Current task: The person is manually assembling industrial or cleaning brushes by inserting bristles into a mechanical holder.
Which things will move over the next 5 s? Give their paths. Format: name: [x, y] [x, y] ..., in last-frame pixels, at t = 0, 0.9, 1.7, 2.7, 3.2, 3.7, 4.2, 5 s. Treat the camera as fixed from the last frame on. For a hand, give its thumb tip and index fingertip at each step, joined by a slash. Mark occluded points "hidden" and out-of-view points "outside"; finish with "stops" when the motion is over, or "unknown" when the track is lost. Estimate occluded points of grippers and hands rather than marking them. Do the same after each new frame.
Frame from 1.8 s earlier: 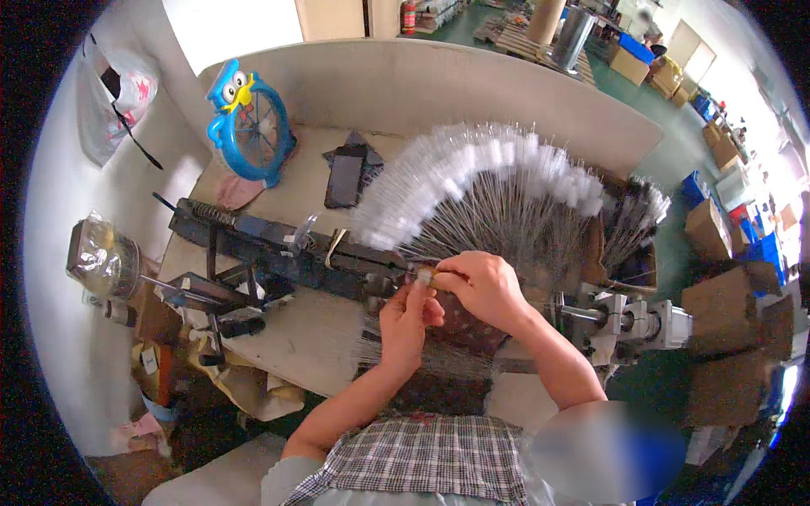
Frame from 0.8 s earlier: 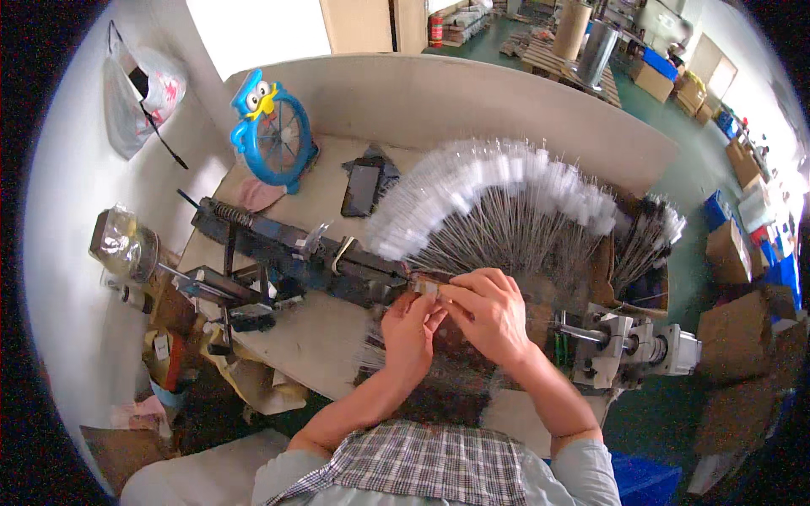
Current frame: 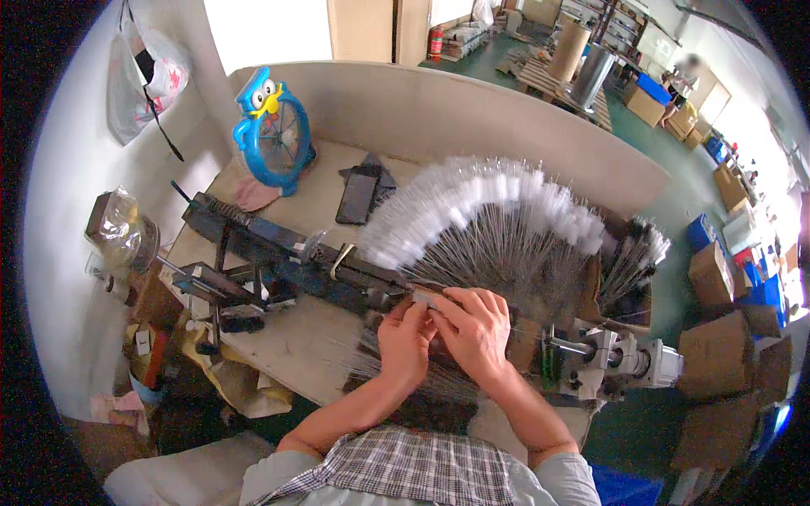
white-handled clamp lever: hidden hidden [396, 334] [369, 307] [353, 305] [353, 305] [353, 305] [403, 326]
wire-stem brush with white bristles: [424, 299] [440, 308] [490, 310] [490, 310] [477, 308] hidden hidden hidden
metal brush wire: hidden hidden hidden [456, 380] [552, 268] [465, 327] [489, 322] [470, 314]
left hand: [419, 305]/[424, 299] [379, 300]/[417, 297] [205, 330]/[218, 331] [350, 280]/[379, 296] [527, 350]/[529, 330] [489, 262]/[496, 250] [376, 324]/[386, 335] [410, 325]/[405, 325]
right hand: [440, 314]/[440, 295] [463, 328]/[466, 316] [488, 388]/[488, 382] [512, 393]/[507, 380] [578, 331]/[575, 314] [525, 339]/[525, 331] [418, 300]/[423, 297] [440, 349]/[429, 340]

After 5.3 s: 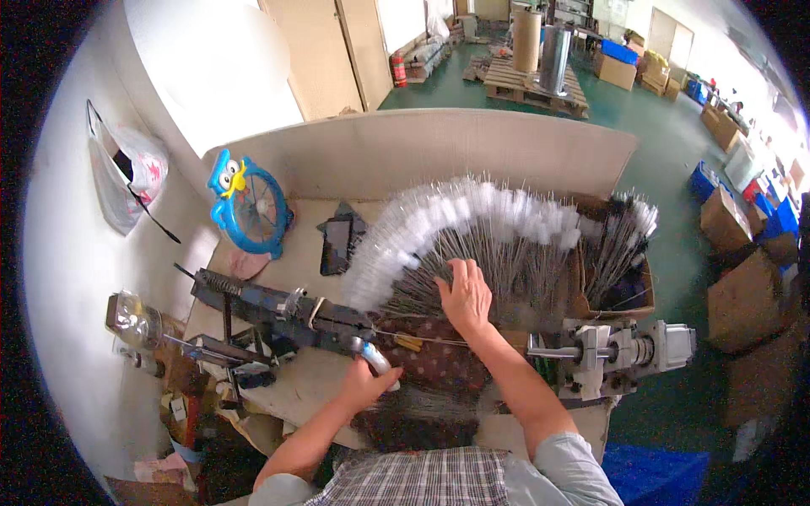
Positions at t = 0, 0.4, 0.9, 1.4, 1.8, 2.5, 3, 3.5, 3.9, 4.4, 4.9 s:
small yellow tool: [408, 342] [408, 342] [408, 342] [418, 345] [420, 350] [459, 345] [402, 327] [403, 333] hidden hidden hidden
tuft of white bristles: hidden hidden hidden hidden [297, 358] [442, 335] [396, 327] [392, 332] stops
left hand: [396, 368]/[382, 361] [354, 384]/[349, 376] [324, 387]/[325, 383] [279, 362]/[290, 364] [305, 365]/[309, 367] [440, 342]/[447, 341] [394, 335]/[406, 341] [383, 336]/[403, 335] [399, 338]/[400, 337] [383, 336]/[398, 332] [375, 337]/[394, 331]
right hand: [441, 278]/[451, 270] [451, 274]/[458, 271] [465, 285]/[473, 273] [420, 355]/[423, 336] [435, 360]/[426, 346] [469, 345]/[466, 334] [408, 328]/[412, 323] [403, 342]/[402, 320] [419, 345]/[411, 330] [406, 346]/[398, 328] [396, 340]/[390, 320]

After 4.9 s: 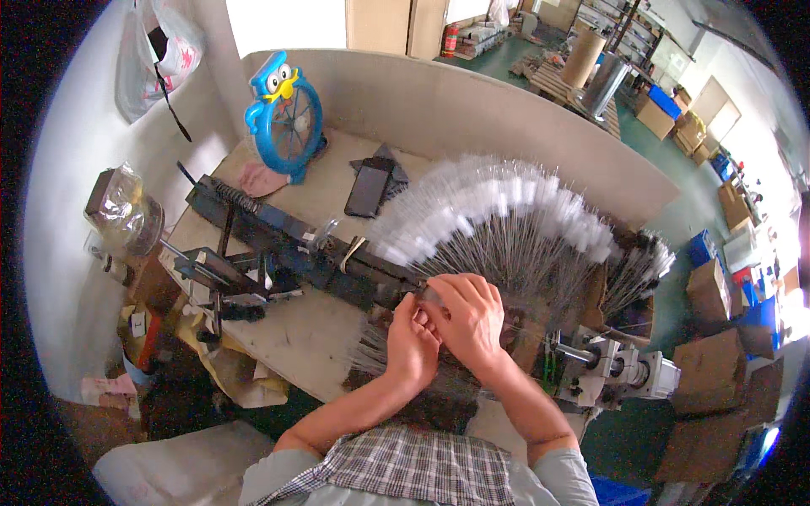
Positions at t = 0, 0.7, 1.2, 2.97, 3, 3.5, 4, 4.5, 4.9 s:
white-handled clamp lever: hidden hidden hidden [375, 297] [373, 304] [362, 303] [362, 303] [362, 303] [415, 330]
metal brush wire: hidden [480, 311] [467, 317] [487, 332] [487, 332] [480, 329] hidden hidden hidden
metal brush wire: hidden hidden hidden [471, 379] [471, 379] [581, 279] [515, 324] [499, 321] [494, 318]
tuft of white bristles: [429, 296] [433, 295] [438, 302] [471, 325] [471, 325] [457, 324] hidden hidden hidden
left hand: [405, 297]/[426, 296] [432, 304]/[434, 300] [408, 294]/[431, 294] [386, 292]/[400, 307] [363, 284]/[378, 302] [524, 356]/[526, 339] [484, 294]/[493, 278] [338, 299]/[365, 318] [415, 323]/[403, 325]
right hand: [432, 306]/[434, 283] [450, 314]/[450, 296] [475, 331]/[477, 320] [519, 391]/[516, 378] [520, 393]/[517, 379] [612, 356]/[611, 340] [536, 340]/[538, 335] [413, 292]/[417, 288] [432, 295]/[433, 290]

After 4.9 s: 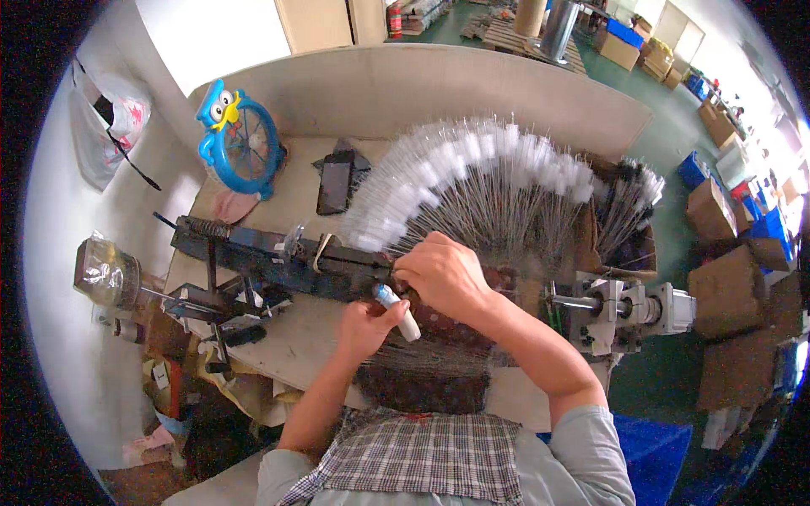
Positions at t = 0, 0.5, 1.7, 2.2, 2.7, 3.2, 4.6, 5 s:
white-handled clamp lever: [400, 314] [384, 306] [397, 312] stops
small yellow tool: hidden hidden [462, 287] [409, 263] [421, 272] hidden hidden hidden
tuft of white bristles: hidden hidden [453, 278] [410, 270] [396, 274] [398, 275] stops
left hand: [402, 306]/[393, 312] [402, 317]/[392, 314] [444, 291]/[450, 291] [399, 283]/[406, 286] [381, 272]/[407, 275] [401, 282]/[404, 280] [403, 281]/[410, 275] [406, 282]/[410, 275]
right hand: [406, 275]/[406, 270] [423, 300]/[416, 285] [476, 289]/[472, 274] [423, 268]/[426, 260] [414, 282]/[417, 269] [422, 287]/[416, 271] [428, 289]/[425, 268] [431, 291]/[429, 274]

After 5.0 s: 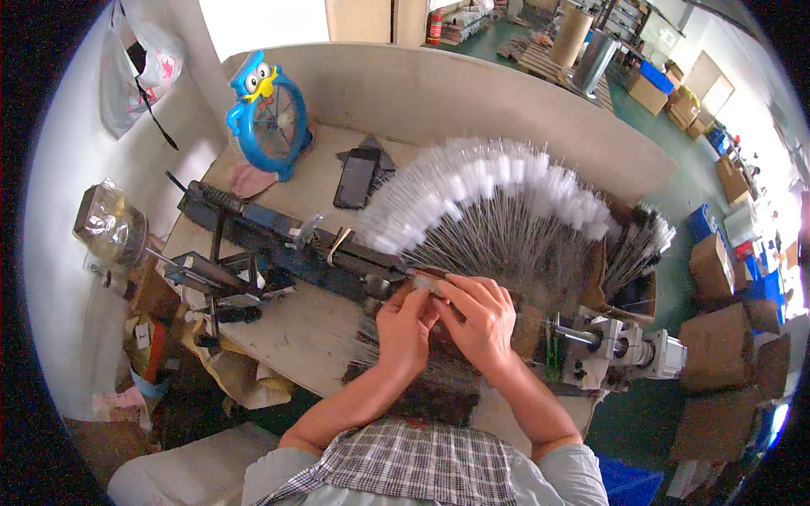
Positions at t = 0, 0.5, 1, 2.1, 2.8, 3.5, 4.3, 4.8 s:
metal brush wire: hidden [458, 300] [467, 300] [484, 303] [484, 303] [476, 305] [483, 255] hidden
metal brush wire: hidden hidden hidden hidden [578, 267] [554, 267] [555, 262] [515, 238]
tuft of white bristles: [427, 283] [429, 287] [449, 290] [449, 290] [449, 290] [446, 300] [475, 231] hidden
left hand: [420, 289]/[426, 283] [395, 284]/[418, 280] [383, 304]/[406, 297] [379, 320]/[383, 317] [419, 362]/[432, 385] [540, 327]/[551, 310] [506, 331]/[502, 331] [497, 290]/[502, 280]
right hand: [444, 303]/[446, 286] [459, 309]/[462, 292] [479, 324]/[481, 309] [508, 379]/[500, 369] [593, 342]/[591, 330] [568, 297]/[570, 293] [572, 299]/[571, 293] [554, 304]/[554, 298]

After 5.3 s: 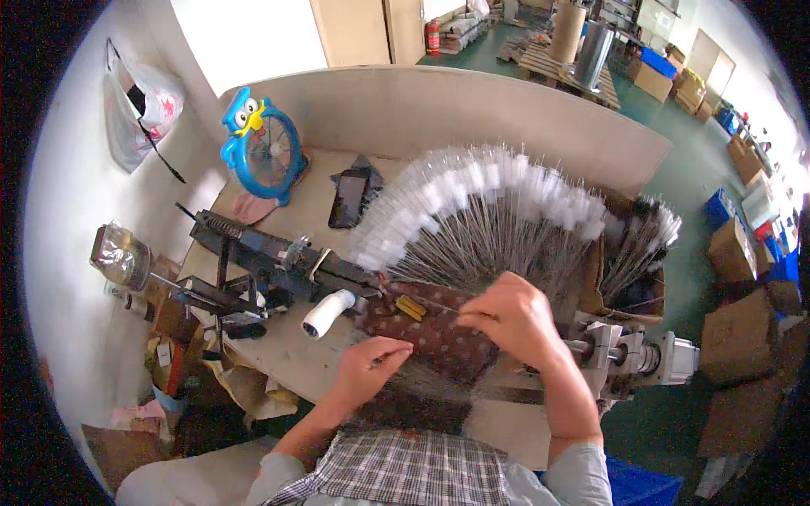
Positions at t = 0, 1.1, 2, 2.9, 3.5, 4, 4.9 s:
white-handled clamp lever: [327, 314] [375, 323] [379, 328] [379, 328] [379, 328] hidden hidden
small yellow tool: [410, 307] [406, 309] [428, 312] [458, 310] [469, 328] [413, 291] hidden
tuft of white bristles: hidden hidden hidden [358, 327] [445, 305] [408, 296] [398, 296]
left hand: [405, 359]/[408, 346] [404, 329]/[399, 334] [252, 346]/[246, 345] [350, 332]/[357, 339] [444, 313]/[450, 319] [403, 302]/[415, 309] [400, 306]/[399, 305]
right hand: [467, 321]/[470, 313] [428, 336]/[418, 325] [428, 323]/[427, 311] [462, 312]/[460, 295] [479, 330]/[477, 315] [422, 296]/[424, 289] [417, 315]/[411, 297]

